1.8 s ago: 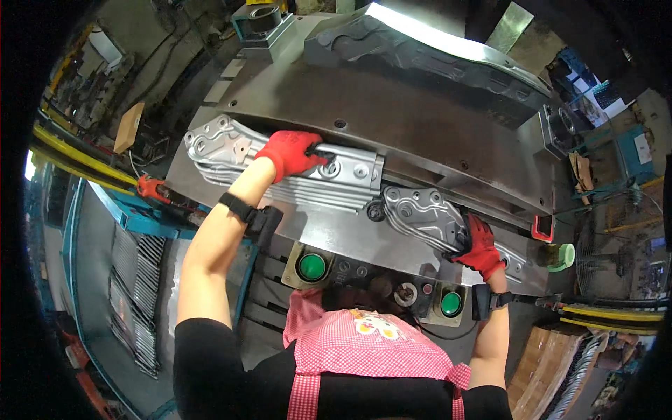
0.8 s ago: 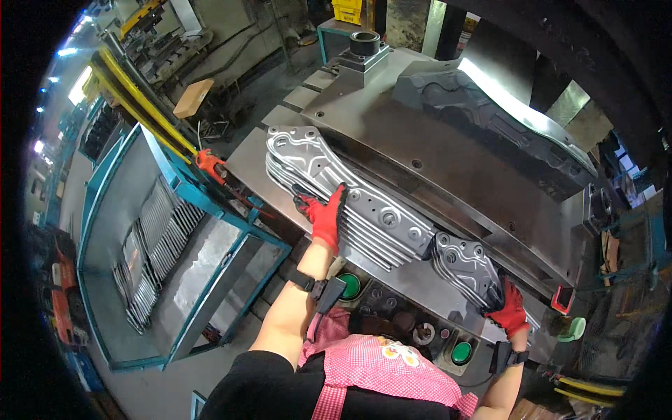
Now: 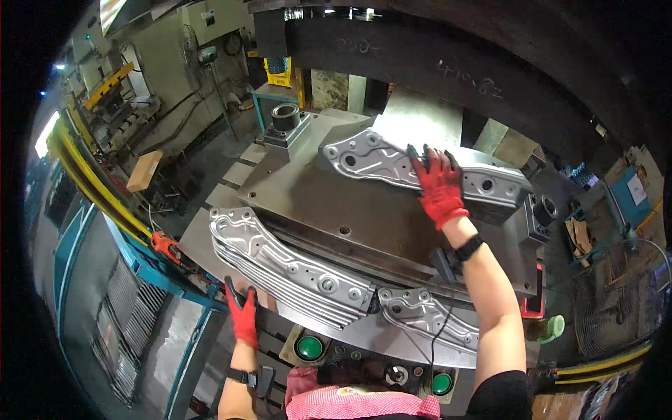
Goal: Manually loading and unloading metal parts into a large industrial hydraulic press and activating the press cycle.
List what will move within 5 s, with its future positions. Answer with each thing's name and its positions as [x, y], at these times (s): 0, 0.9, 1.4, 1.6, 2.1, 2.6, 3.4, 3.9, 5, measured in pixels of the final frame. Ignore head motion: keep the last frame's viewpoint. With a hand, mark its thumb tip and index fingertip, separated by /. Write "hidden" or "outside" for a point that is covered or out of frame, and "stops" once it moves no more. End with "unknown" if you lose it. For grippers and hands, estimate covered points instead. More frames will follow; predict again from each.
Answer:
stamped silver metal bracket: [420, 170] [432, 185] [432, 185] [432, 185] [432, 185] [432, 185] [399, 195] [289, 267] [290, 261]
stamped silver metal bracket: [430, 318] [430, 318] [430, 318] [430, 318] [430, 318] [430, 318] [435, 324] [440, 318] [453, 224]
left hand: [251, 292]/[228, 278] [315, 348]/[287, 322] [308, 346]/[283, 316] [308, 347]/[283, 317] [306, 345]/[282, 316] [232, 281]/[215, 257] [381, 182]/[404, 170] [277, 257]/[288, 235] [232, 290]/[212, 281]
right hand: [427, 183]/[418, 149] [488, 376]/[504, 377] [431, 382]/[454, 372] [430, 383]/[453, 372] [431, 381]/[451, 371] [491, 355]/[524, 344] [436, 351]/[455, 310] [444, 345]/[459, 302] [458, 255]/[474, 211]

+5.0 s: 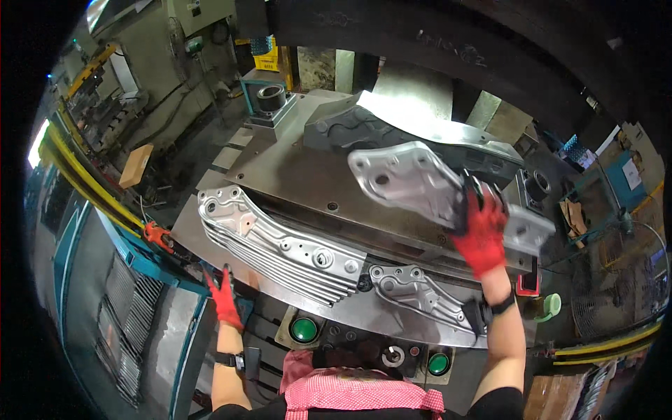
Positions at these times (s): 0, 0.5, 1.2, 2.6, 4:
stamped silver metal bracket: [446, 199] [410, 151] [410, 148] [410, 148] [278, 228]
left hand: [225, 274]/[206, 266] [252, 307]/[233, 300] [305, 332]/[277, 304] [293, 319]/[273, 296] [255, 215]/[272, 203]
right hand: [453, 231]/[468, 185] [409, 171]/[405, 122] [451, 364]/[467, 365] [452, 366]/[472, 362] [440, 325]/[461, 284]

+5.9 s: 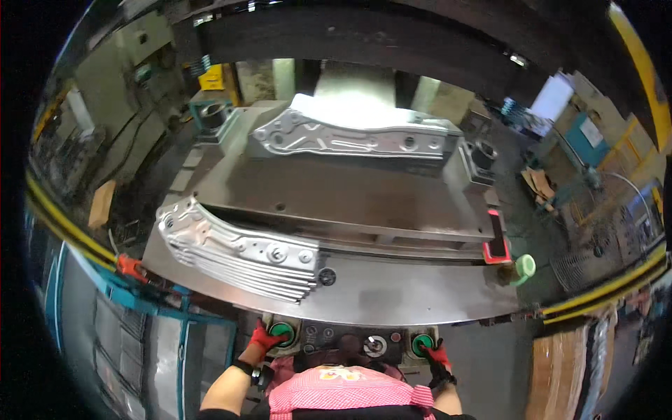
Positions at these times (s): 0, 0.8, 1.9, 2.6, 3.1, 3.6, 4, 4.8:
stamped silver metal bracket: [355, 139] [355, 139] [365, 137] [254, 218] [253, 233] stops
stack of stamped metal brackets: [235, 258] [235, 258] [235, 258] [235, 258] [235, 258] [235, 258] [235, 258] [205, 232]
left hand: [285, 338]/[257, 318] [290, 333]/[260, 313] [346, 145]/[358, 119] [227, 205]/[243, 194] [225, 228]/[187, 213] [223, 222]/[183, 227] [221, 223]/[183, 229] [184, 211]/[176, 195]
right hand: [421, 347]/[441, 339] [420, 349]/[438, 341] [397, 300]/[424, 277] [407, 300]/[426, 278] [409, 295]/[428, 276] [408, 291]/[426, 273] [407, 290]/[425, 271] [251, 242]/[256, 210]

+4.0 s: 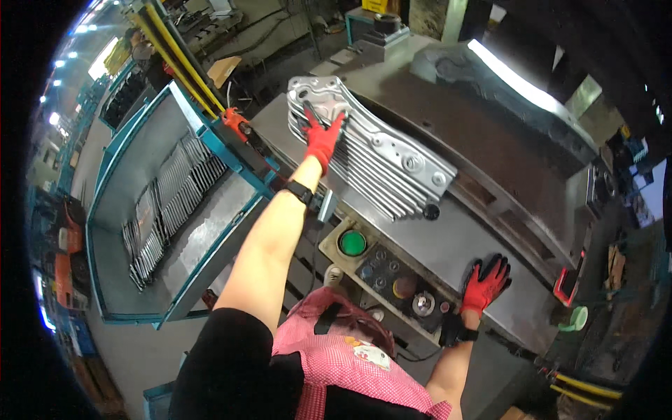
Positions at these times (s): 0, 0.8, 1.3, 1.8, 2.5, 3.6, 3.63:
stack of stamped metal brackets: [365, 154] [337, 118] [338, 149] [339, 175] [342, 219] [306, 172] [308, 174]
left hand: [344, 115]/[301, 108] [310, 92]/[305, 77] [283, 131]/[295, 130] [283, 157]/[296, 167] [294, 254]/[301, 247] [302, 164]/[321, 182] [303, 164]/[323, 182]
right hand: [479, 266]/[502, 257] [371, 141]/[391, 114] [355, 156]/[379, 134] [371, 174]/[415, 164] [373, 193]/[407, 184] [302, 188]/[337, 170] [302, 197]/[338, 182]

